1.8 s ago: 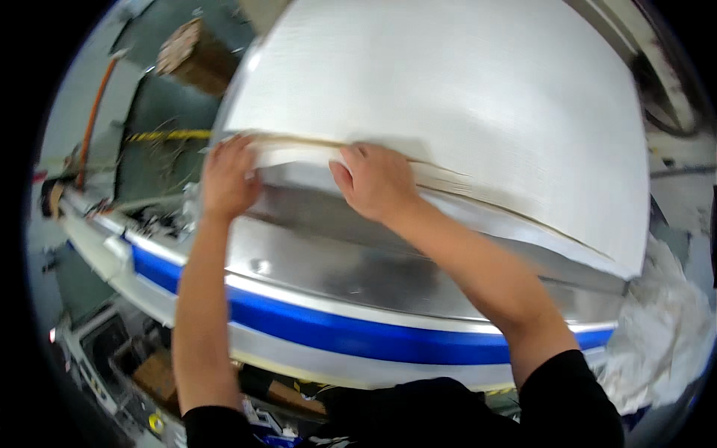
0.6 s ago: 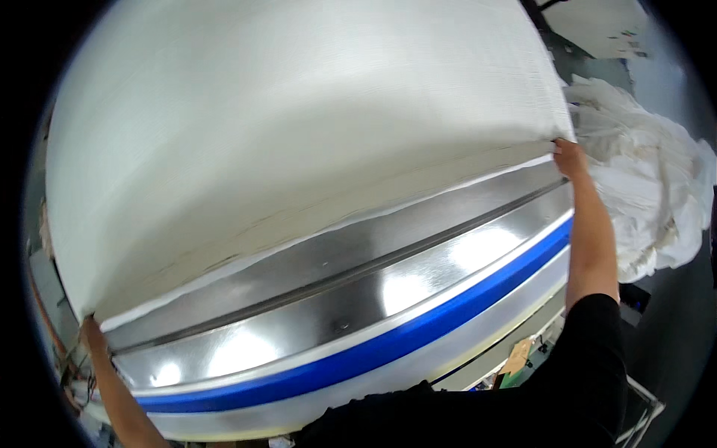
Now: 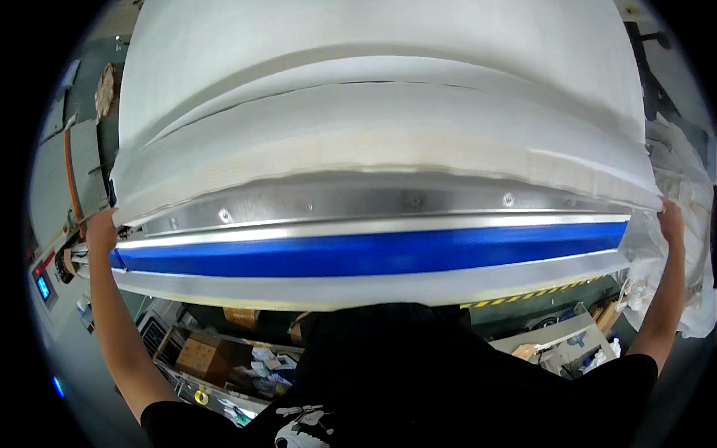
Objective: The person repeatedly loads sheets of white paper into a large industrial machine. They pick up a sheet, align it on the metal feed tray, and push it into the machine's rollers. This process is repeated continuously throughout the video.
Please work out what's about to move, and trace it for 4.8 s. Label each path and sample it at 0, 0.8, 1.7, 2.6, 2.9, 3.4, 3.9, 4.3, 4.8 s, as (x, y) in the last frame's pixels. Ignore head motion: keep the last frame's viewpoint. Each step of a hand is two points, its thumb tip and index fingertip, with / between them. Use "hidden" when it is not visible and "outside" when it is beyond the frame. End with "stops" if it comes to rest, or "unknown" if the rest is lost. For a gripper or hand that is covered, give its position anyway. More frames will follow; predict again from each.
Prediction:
long white tissue bundle: (381, 132) (391, 254) (400, 249) (259, 263) (259, 263) (259, 263) (259, 263) (259, 263) hidden
long white tissue bundle: hidden hidden hidden hidden hidden hidden (184, 117) (190, 108) (295, 92)
left hand: (109, 224)/(114, 213) (165, 266)/(163, 267) (247, 195)/(247, 185) (191, 162)/(180, 154) (195, 164)/(185, 156) (197, 165)/(185, 156) (145, 146)/(129, 138) (146, 150)/(136, 144) (142, 170)/(141, 146)
right hand: (659, 211)/(658, 196) (618, 256)/(618, 256) (576, 266)/(574, 250) (456, 170)/(462, 166) (214, 118)/(223, 111) (147, 114)/(152, 110) (148, 110)/(154, 104) (145, 112)/(150, 107) (397, 67)/(417, 79)

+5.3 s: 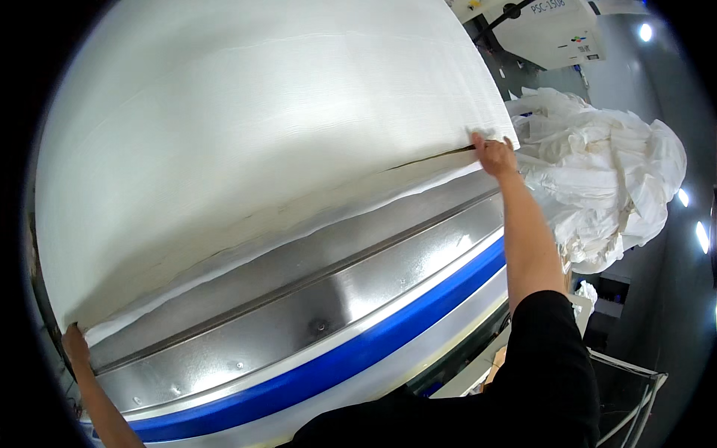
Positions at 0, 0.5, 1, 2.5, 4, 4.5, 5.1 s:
long white tissue bundle: (280, 216) (289, 223) (259, 284) (349, 328) hidden hidden hidden
right hand: (480, 146)/(489, 152) (514, 157)/(510, 151) (566, 182)/(559, 168) (537, 263)/(532, 250) (468, 279)/(472, 285) (463, 270)/(470, 275) (461, 246)/(463, 244)

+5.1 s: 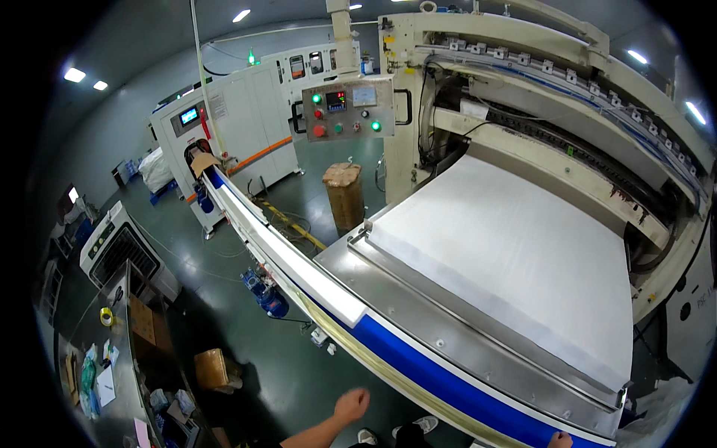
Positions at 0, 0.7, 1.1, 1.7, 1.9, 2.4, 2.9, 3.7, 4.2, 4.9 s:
left hand: (366, 396)/(363, 398) (341, 432)/(339, 433) (329, 440)/(326, 438) (335, 440)/(334, 439) (332, 442)/(330, 440) (335, 444)/(331, 441) (338, 446)/(333, 443) (334, 446)/(333, 442) (338, 439)/(337, 437) (336, 440)/(334, 439)

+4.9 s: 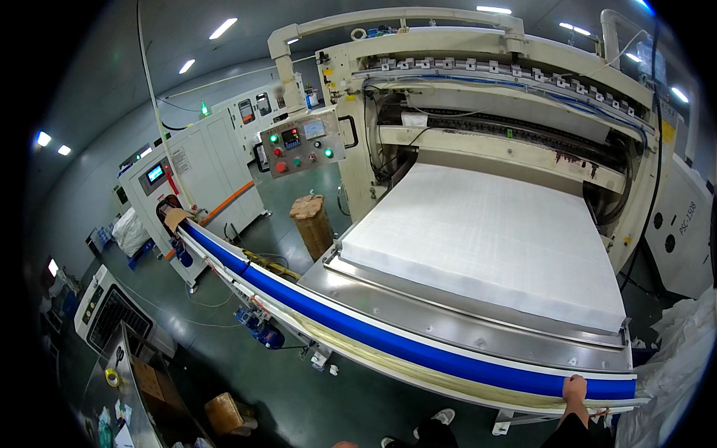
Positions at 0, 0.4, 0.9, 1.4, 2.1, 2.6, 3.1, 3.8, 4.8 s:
left hand: outside outside outside outside outside outside outside outside (363, 436)/(361, 437)

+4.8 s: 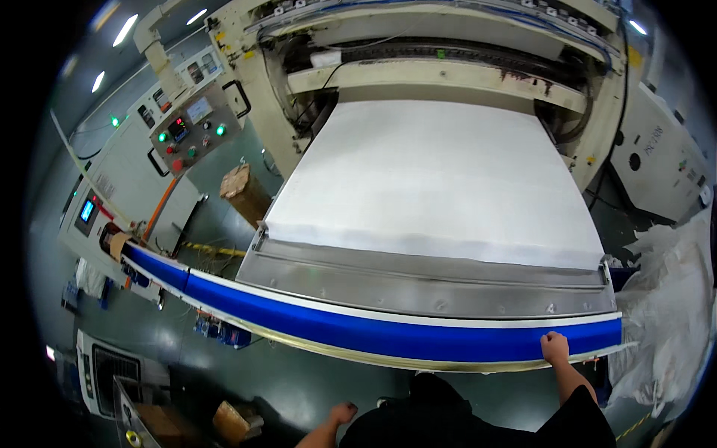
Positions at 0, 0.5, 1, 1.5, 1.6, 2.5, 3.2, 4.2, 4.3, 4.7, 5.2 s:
long white tissue bundle: hidden hidden hidden hidden hidden (347, 247) (351, 256) (448, 291) (453, 297) (444, 293) (429, 315)
left hand: (357, 410)/(355, 410) (273, 373)/(269, 369) (302, 272)/(299, 262) (316, 264)/(310, 254) (317, 264)/(311, 254) (287, 235)/(285, 222) (283, 246)/(283, 233) (255, 240)/(257, 240) (256, 242)/(257, 242) (255, 240)/(259, 238) (228, 258)/(235, 260)
right hand: (546, 336)/(547, 340) (543, 355)/(545, 356) (465, 315)/(470, 315) (321, 233)/(325, 234) (304, 224)/(307, 224) (299, 217)/(301, 218) (296, 224)/(299, 225) (587, 261)/(593, 270) (598, 272)/(601, 275) (615, 273)/(610, 268) (636, 300)/(632, 293)

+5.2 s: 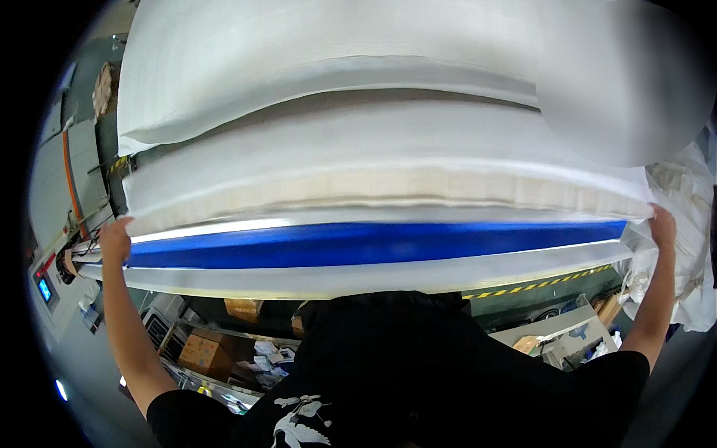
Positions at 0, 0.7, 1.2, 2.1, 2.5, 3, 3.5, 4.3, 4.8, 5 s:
long white tissue bundle: (392, 162) (373, 247) (378, 236) (378, 236) (378, 236) (378, 236) (378, 236) hidden hidden hidden
long white tissue bundle: hidden hidden hidden hidden hidden (185, 115) (196, 111) (389, 80) (422, 96) (416, 91)
left hand: (121, 234)/(128, 222) (159, 254)/(157, 254) (170, 216)/(168, 208) (192, 157)/(179, 149) (191, 161)/(178, 153) (148, 145)/(132, 136) (153, 153)/(143, 147) (131, 163)/(133, 153) (125, 170)/(125, 167) (134, 163)/(137, 156)
right hand: (653, 218)/(651, 204) (614, 244)/(615, 247) (587, 248)/(587, 239) (174, 121)/(179, 112) (150, 113)/(155, 109) (150, 110)/(155, 105) (146, 114)/(152, 107) (574, 87)/(575, 105) (622, 150)/(623, 141) (634, 156)/(633, 146)

